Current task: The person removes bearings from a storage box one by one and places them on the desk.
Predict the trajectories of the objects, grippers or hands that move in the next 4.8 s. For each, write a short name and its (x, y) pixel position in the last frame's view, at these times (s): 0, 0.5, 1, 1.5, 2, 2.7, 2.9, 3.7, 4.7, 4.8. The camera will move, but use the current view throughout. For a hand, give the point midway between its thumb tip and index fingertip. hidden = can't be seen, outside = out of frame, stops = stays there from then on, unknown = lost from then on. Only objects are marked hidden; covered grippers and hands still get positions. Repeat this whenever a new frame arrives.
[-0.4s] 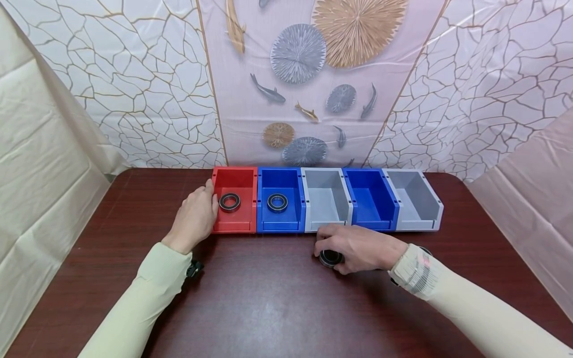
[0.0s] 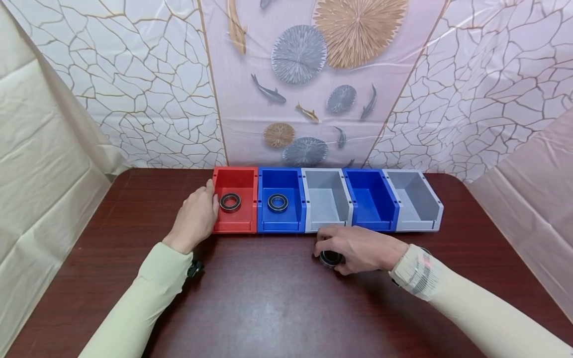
right hand: (331, 262) (326, 254) (320, 237) (313, 225) (305, 212) (290, 202) (286, 202) (281, 203) (278, 210) (277, 210)

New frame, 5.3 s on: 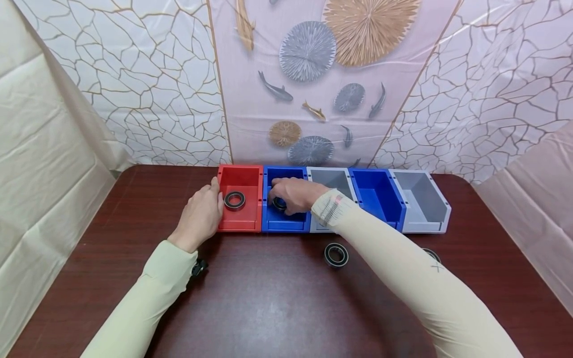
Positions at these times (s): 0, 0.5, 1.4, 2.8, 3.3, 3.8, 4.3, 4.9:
black and silver ball bearing: (280, 203) (281, 203) (283, 204) (290, 210) (290, 225) (291, 239) (290, 253) (288, 260)
right hand: (282, 208) (282, 208) (284, 211) (293, 220) (292, 234) (291, 248) (291, 261) (288, 265)

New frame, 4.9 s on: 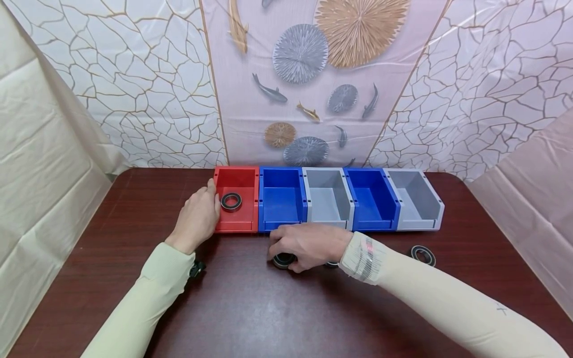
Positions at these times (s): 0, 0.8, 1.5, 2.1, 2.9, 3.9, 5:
left hand: (222, 187) (222, 188) (223, 188) (223, 188) (222, 184) (251, 205) (247, 208)
right hand: (285, 265) (284, 266) (293, 233) (366, 193) (437, 182) (436, 189) (435, 188)

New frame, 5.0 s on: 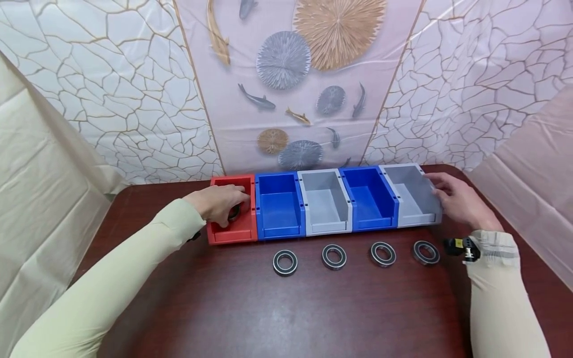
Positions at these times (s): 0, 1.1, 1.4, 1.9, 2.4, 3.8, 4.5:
black and silver ball bearing: (232, 212) (233, 210) (234, 209) (234, 208) (234, 207) (237, 228) (232, 255)
left hand: (243, 216) (244, 214) (244, 215) (245, 214) (243, 215) (247, 236) (242, 262)

